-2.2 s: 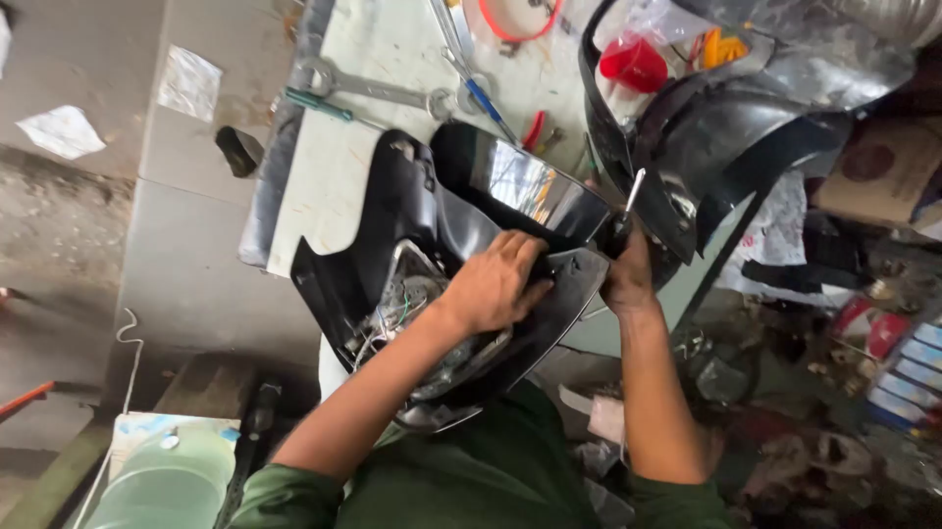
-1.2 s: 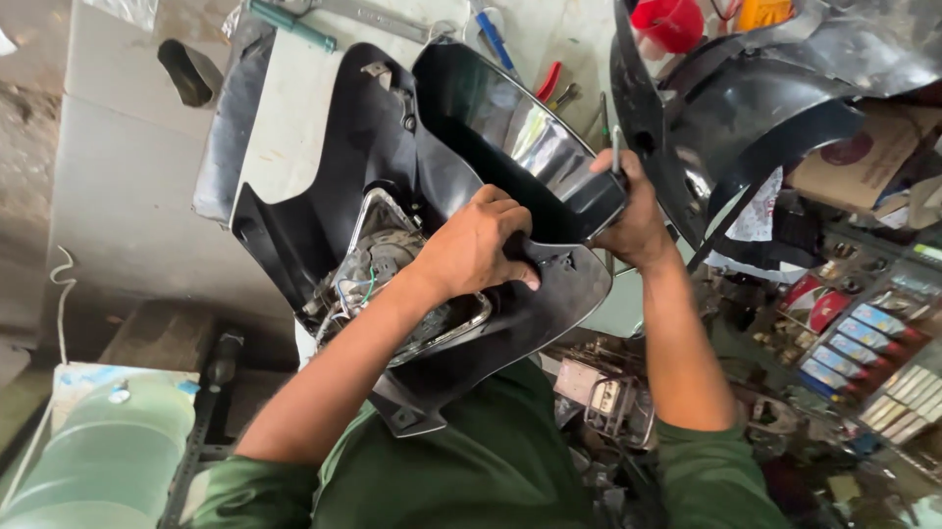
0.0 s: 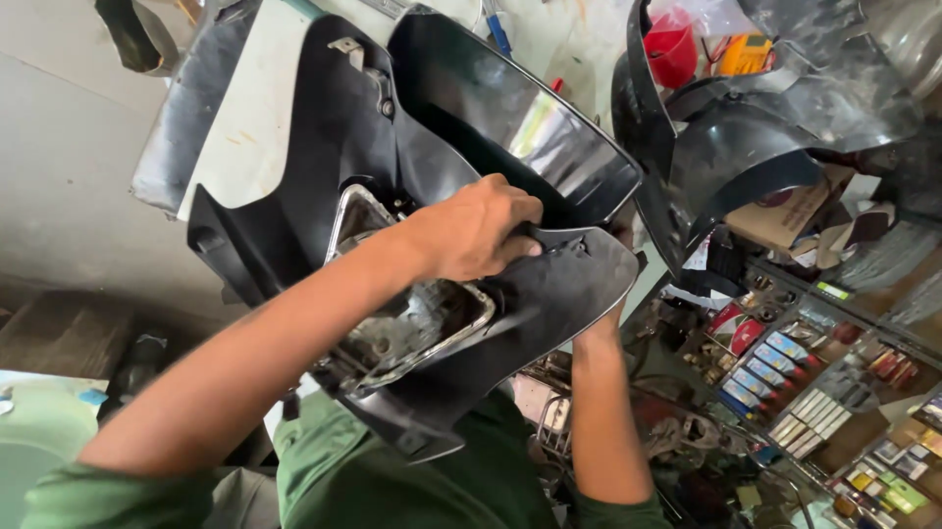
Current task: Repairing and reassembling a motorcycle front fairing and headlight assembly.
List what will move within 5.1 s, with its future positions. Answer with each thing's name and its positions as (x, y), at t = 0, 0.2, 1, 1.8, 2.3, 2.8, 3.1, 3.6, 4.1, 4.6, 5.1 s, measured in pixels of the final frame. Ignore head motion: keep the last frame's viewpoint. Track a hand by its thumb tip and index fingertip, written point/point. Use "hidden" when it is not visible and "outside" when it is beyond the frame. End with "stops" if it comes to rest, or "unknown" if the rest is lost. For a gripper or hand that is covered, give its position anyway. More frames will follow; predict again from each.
black front fairing with headlight and tinted visor: (419, 220) (423, 234) (454, 245) (448, 245) (426, 239) (432, 253) (424, 259) (457, 272) stops
left hand: (529, 256)/(525, 233) (535, 278)/(539, 240) (558, 279)/(555, 234) (558, 286)/(551, 262) (523, 280)/(527, 261) (531, 222)/(547, 149) (509, 230)/(549, 73) (520, 227)/(534, 87) (523, 230)/(543, 101) (503, 228)/(530, 114) (505, 228)/(522, 120)
right hand: (579, 235)/(591, 214) (584, 232)/(617, 200) (574, 241)/(597, 209) (575, 239)/(589, 198) (590, 246)/(594, 192) (594, 282)/(576, 212) (582, 290)/(549, 202) (603, 271)/(560, 176) (596, 266)/(560, 180) (579, 249)/(548, 184) (578, 245)/(546, 184)

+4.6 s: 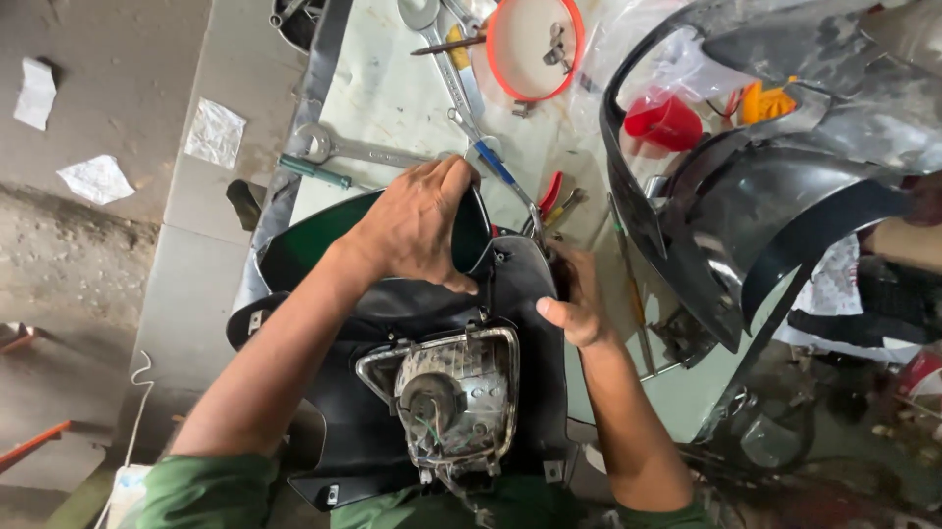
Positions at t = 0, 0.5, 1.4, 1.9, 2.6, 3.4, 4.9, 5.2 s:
black front fairing with headlight and tinted visor: (419, 326) (419, 324) (417, 329) (463, 311) (404, 263) (376, 317) (343, 313) (343, 313)
black-handled screwdriver: (545, 242) (545, 242) (540, 246) (630, 287) (615, 321) (525, 406) (478, 470) (470, 489)
small bent metal bracket: hidden hidden hidden hidden hidden (561, 323) (446, 448) (435, 485)
left hand: (467, 288)/(471, 181) (470, 288)/(464, 188) (465, 293)/(461, 189) (540, 353)/(494, 274) (533, 298)/(521, 266) (392, 437)/(283, 461) outside outside
right hand: (545, 305)/(520, 247) (546, 303)/(522, 247) (539, 303)/(509, 246) (585, 332)/(589, 274) (581, 321)/(587, 297) (527, 380)/(523, 378) (447, 482)/(431, 461) (440, 506)/(434, 494)

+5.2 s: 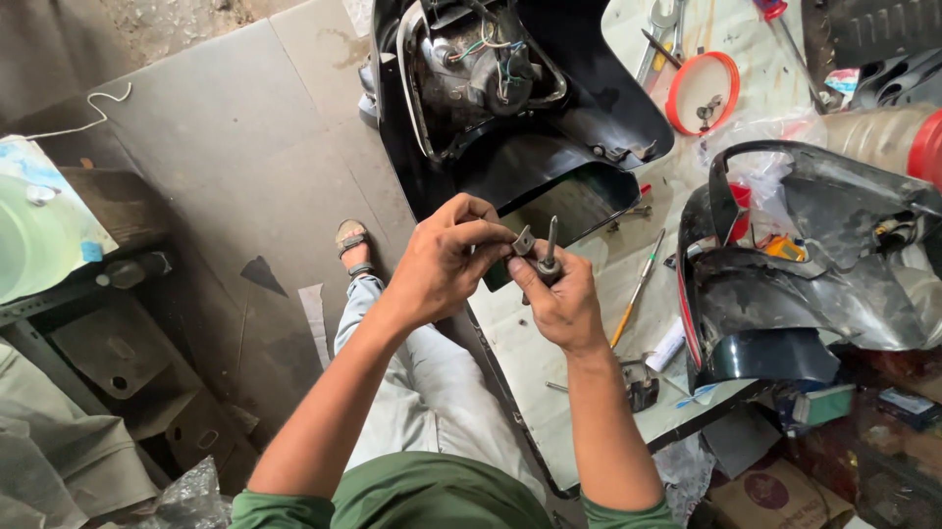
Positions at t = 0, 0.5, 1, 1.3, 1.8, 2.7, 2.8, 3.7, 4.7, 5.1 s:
black-handled screwdriver: (549, 262) (579, 250) (543, 261) (532, 254) (523, 223) (508, 220) (501, 220) (516, 228) (520, 219) (501, 223)
small bent metal bracket: (521, 244) (493, 251) (471, 212) (469, 217) (477, 222) (467, 227) (463, 226) (470, 228) (483, 226) (472, 230)
left hand: (504, 250)/(508, 234) (484, 237)/(487, 241) (472, 207)/(466, 192) (471, 193)/(483, 170) (474, 241)/(473, 209) (467, 256)/(458, 253) (464, 257)/(458, 252) (460, 242)/(464, 231) (489, 279)/(491, 222) (469, 244)/(470, 227)
right hand: (512, 261)/(506, 257) (537, 243)/(532, 237) (517, 264)/(510, 250) (509, 250)/(499, 242) (492, 224)/(488, 220) (480, 225)/(480, 215) (475, 227)/(474, 217) (491, 224)/(484, 220) (492, 223)/(489, 228) (483, 245)/(483, 239)

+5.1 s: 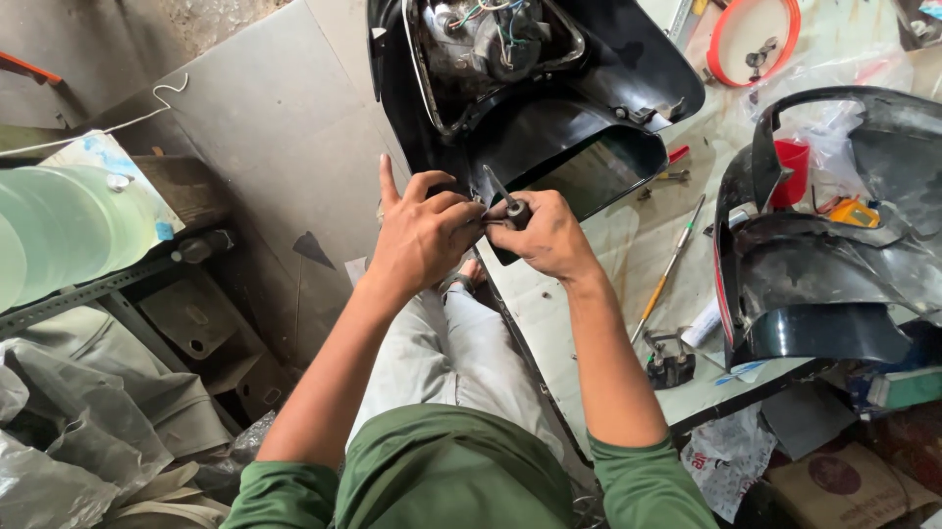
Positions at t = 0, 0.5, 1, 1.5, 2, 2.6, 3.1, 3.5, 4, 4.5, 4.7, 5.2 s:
black-handled screwdriver: (512, 206) (550, 220) (500, 227) (498, 203) (554, 202) (512, 179) (496, 194) (507, 204) (529, 215) (564, 255) (565, 271) (546, 244)
small bent metal bracket: (483, 213) (488, 213) (472, 217) (470, 204) (499, 214) (475, 197) (459, 207) (475, 223) (477, 225) (511, 251) (528, 241) (522, 211)
left hand: (478, 229)/(478, 211) (483, 230)/(478, 216) (456, 247)/(450, 207) (467, 227)/(464, 207) (483, 248)/(483, 235) (475, 235)/(466, 227) (473, 231)/(476, 234) (466, 240)/(468, 220) (465, 235)/(466, 218) (523, 267)/(513, 246) (527, 254)/(526, 246) (519, 235)/(525, 220)
right hand: (493, 230)/(494, 223) (507, 222)/(506, 214) (487, 225)/(484, 213) (480, 216)/(480, 205) (524, 208)/(509, 206) (487, 192)/(483, 189) (473, 213)/(472, 209) (483, 224)/(477, 220) (491, 231)/(488, 216) (535, 245)/(523, 253) (541, 262)/(522, 270) (509, 240)/(505, 236)

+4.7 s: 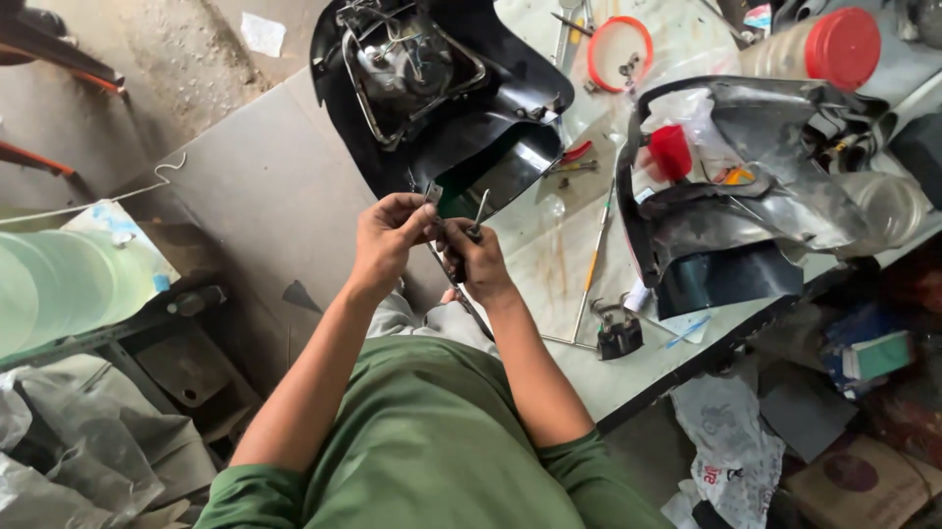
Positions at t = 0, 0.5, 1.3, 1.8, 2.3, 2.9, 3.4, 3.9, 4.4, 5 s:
black-handled screwdriver: (474, 231) (462, 215) (449, 180) (468, 177) (428, 190) (424, 191) (492, 191) (487, 204) (479, 197) (482, 194)
small bent metal bracket: (430, 198) (431, 183) (414, 198) (411, 194) (408, 199) (409, 206) (414, 200) (416, 205) stops
left hand: (429, 208)/(431, 204) (422, 194)/(429, 185) (409, 207)/(402, 198) (412, 203)/(409, 199) (404, 202)/(402, 186) (418, 210)/(405, 190) (412, 197)/(408, 195) (411, 201)/(408, 198) (409, 198)/(407, 196) (417, 202)/(414, 200)
right hand: (451, 223)/(438, 233) (430, 214)/(427, 213) (425, 192)/(424, 190) (451, 188)/(447, 185) (420, 194)/(417, 184) (421, 195)/(420, 188) (475, 199)/(467, 191) (466, 208)/(462, 203) (454, 200)/(453, 193) (459, 192)/(457, 186)

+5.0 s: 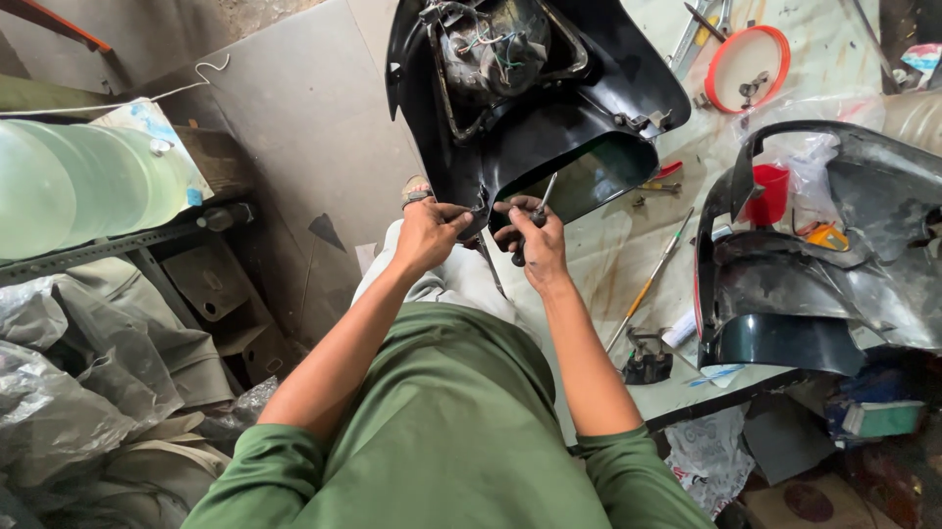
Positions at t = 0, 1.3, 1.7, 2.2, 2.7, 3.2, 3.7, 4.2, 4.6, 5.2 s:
black front fairing with headlight and tinted visor: (523, 97) (516, 96) (515, 98) (517, 95) (513, 93) (504, 89) (503, 92) (497, 86) (486, 67) (485, 58)
black-handled screwdriver: (537, 217) (495, 210) (497, 210) (498, 215) (500, 209) (491, 212) (481, 208) (478, 209) (483, 190) (472, 189)
small bent metal bracket: (473, 217) (472, 216) (471, 216) (473, 217) (472, 218) (469, 216) (469, 216) (470, 219) (472, 201) (453, 194)
left hand: (468, 216)/(464, 209) (465, 219)/(462, 213) (472, 231)/(458, 208) (473, 226)/(465, 209) (476, 229)/(468, 211) (475, 225)/(466, 211) (473, 233)/(473, 219) (472, 233)/(475, 218) (466, 216)/(450, 197) (439, 203)/(434, 188)
right hand: (514, 211)/(512, 203) (482, 216)/(482, 207) (482, 216)/(487, 211) (482, 215)/(487, 209) (482, 212)/(487, 207) (479, 209)/(484, 203) (476, 210)/(472, 193) (478, 214)/(471, 202) (480, 192)/(475, 183) (468, 189)/(461, 180)

